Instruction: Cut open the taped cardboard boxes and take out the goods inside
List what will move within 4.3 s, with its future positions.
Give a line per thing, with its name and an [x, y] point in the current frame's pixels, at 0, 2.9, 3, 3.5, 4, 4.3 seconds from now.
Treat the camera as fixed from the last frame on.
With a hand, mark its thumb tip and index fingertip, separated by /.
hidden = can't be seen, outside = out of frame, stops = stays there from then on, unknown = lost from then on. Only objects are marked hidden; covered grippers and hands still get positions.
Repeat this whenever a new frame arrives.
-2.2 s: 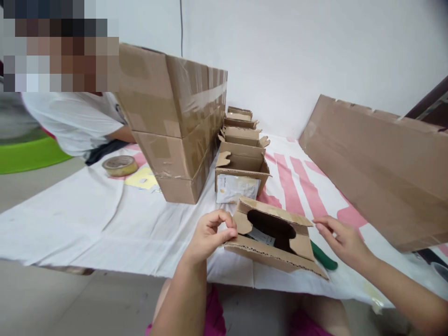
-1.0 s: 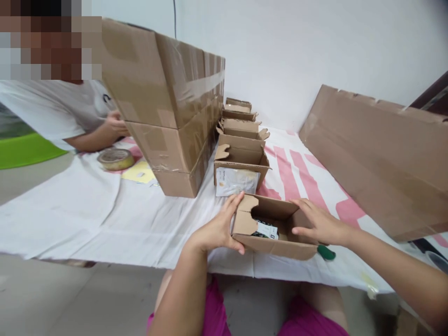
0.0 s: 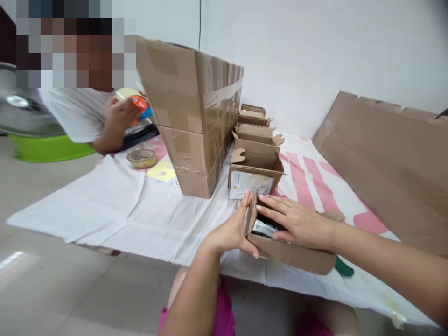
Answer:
small open cardboard box: [290, 238] [277, 218] [278, 219] [270, 212] [261, 203] [272, 204]
left hand: [259, 260]/[244, 188] [226, 231]/[226, 190] [225, 233]/[226, 190] [232, 234]/[231, 188] [240, 231]/[231, 186] [251, 233]/[240, 188]
right hand: [271, 237]/[256, 209] [344, 254]/[342, 247] [342, 253]/[336, 248] [352, 231]/[347, 231] [414, 290]/[411, 292] [405, 315]/[401, 316]

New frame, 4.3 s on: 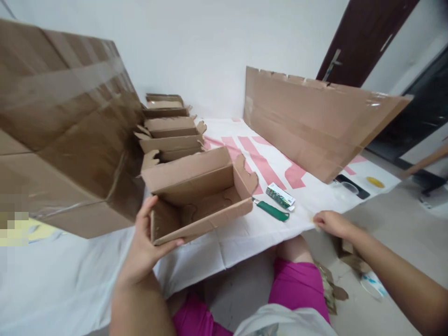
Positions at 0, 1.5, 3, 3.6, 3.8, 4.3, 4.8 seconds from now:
small open cardboard box: [199, 199] [277, 192] [166, 208] [171, 210] stops
green and white packet: [281, 196] [281, 196] [281, 196] [280, 197] [281, 195] [271, 174] [268, 200]
left hand: [184, 239]/[156, 199] [184, 235]/[168, 204] [48, 262]/[104, 222] [145, 279]/[119, 266] [237, 243]/[242, 234] [261, 193]/[254, 180] [264, 214]/[251, 194]
right hand: [320, 223]/[318, 225] [289, 193]/[283, 193] [212, 191]/[219, 194] [276, 194]/[279, 187] [282, 204]/[286, 193] [276, 183]/[276, 172] [274, 204]/[270, 190]

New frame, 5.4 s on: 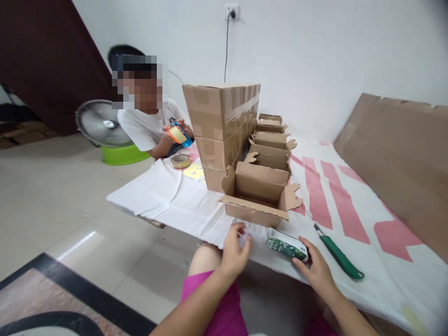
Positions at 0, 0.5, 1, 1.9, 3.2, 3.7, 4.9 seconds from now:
small open cardboard box: [259, 196] [268, 197] [274, 197] [274, 197] [269, 199] [278, 206] [280, 209]
green and white packet: [287, 245] [285, 246] [284, 243] [267, 230] stops
left hand: [247, 235]/[245, 225] [239, 191]/[239, 192] [248, 190]/[246, 189] [245, 190]/[246, 192] [238, 188]/[242, 191] [254, 211]/[249, 192] [260, 212]/[257, 201]
right hand: [295, 256]/[298, 238] [295, 258]/[298, 240] [294, 254]/[298, 237] [298, 233]/[297, 221] [271, 206]/[276, 211] [283, 194]/[288, 169] [281, 200]/[276, 192]

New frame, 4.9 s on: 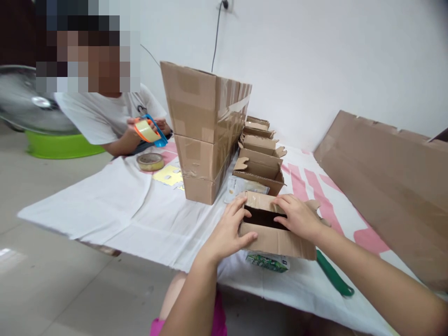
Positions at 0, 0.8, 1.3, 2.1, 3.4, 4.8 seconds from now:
small open cardboard box: [277, 227] [276, 221] [261, 215] [255, 215] [254, 210] [254, 210]
green and white packet: [267, 261] [267, 261] [267, 261] [267, 261] [296, 275] [350, 234]
left hand: [256, 234]/[252, 220] [254, 234]/[248, 228] [238, 220]/[232, 220] [229, 216]/[232, 207] [284, 276]/[292, 259] [297, 288]/[295, 255]
right hand: [277, 216]/[272, 207] [285, 188]/[278, 181] [280, 203]/[276, 192] [285, 203]/[281, 193] [287, 276]/[297, 253] [347, 249]/[350, 227]

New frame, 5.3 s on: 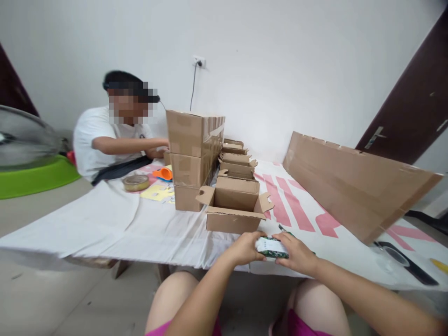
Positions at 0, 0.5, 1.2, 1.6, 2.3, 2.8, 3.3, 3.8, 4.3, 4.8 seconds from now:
green and white packet: [272, 248] [238, 241] [239, 241] [234, 243] [233, 241] [233, 241] [243, 240] [236, 239] stops
left hand: [265, 262]/[266, 237] [225, 252]/[230, 231] [230, 230]/[232, 222] [226, 205]/[228, 198] [219, 204]/[214, 191] [216, 209]/[219, 207] [244, 234]/[240, 232] [233, 229]/[226, 228] stops
right hand: [277, 261]/[270, 238] [247, 249]/[245, 232] [245, 245]/[245, 231] [246, 245]/[245, 232] [246, 246]/[246, 232] stops

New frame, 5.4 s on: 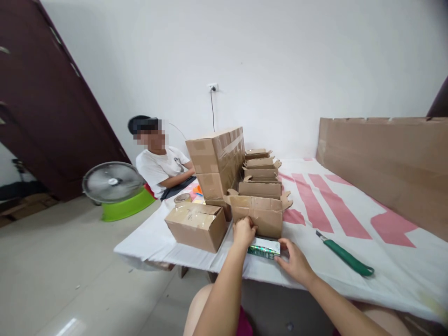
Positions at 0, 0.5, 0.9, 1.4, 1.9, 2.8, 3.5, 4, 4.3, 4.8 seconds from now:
small open cardboard box: [258, 210] [259, 202] [256, 200] stops
green and white packet: [265, 248] [265, 249] [262, 234] [245, 226] stops
small taped cardboard box: [197, 227] [197, 227] [197, 227] [197, 227] [206, 230] [284, 252] [312, 260] [309, 253] [309, 253] [304, 253]
green utility knife: [346, 255] [346, 255] [346, 255] [346, 255] [346, 255] [346, 255] hidden hidden hidden [349, 221]
left hand: [255, 227]/[252, 226] [263, 230]/[257, 221] [264, 242]/[266, 227] [251, 217]/[251, 209] [167, 223]/[177, 226] [251, 223]/[251, 227] [273, 238]/[269, 230] [277, 240]/[277, 229] stops
right hand: [278, 257]/[278, 242] [278, 257]/[278, 242] [279, 255]/[279, 240] [280, 255]/[279, 248] [278, 253]/[278, 249] [325, 244]/[316, 241] [358, 253]/[340, 245] [359, 246]/[337, 239] [343, 262]/[342, 258] [360, 225]/[357, 219]

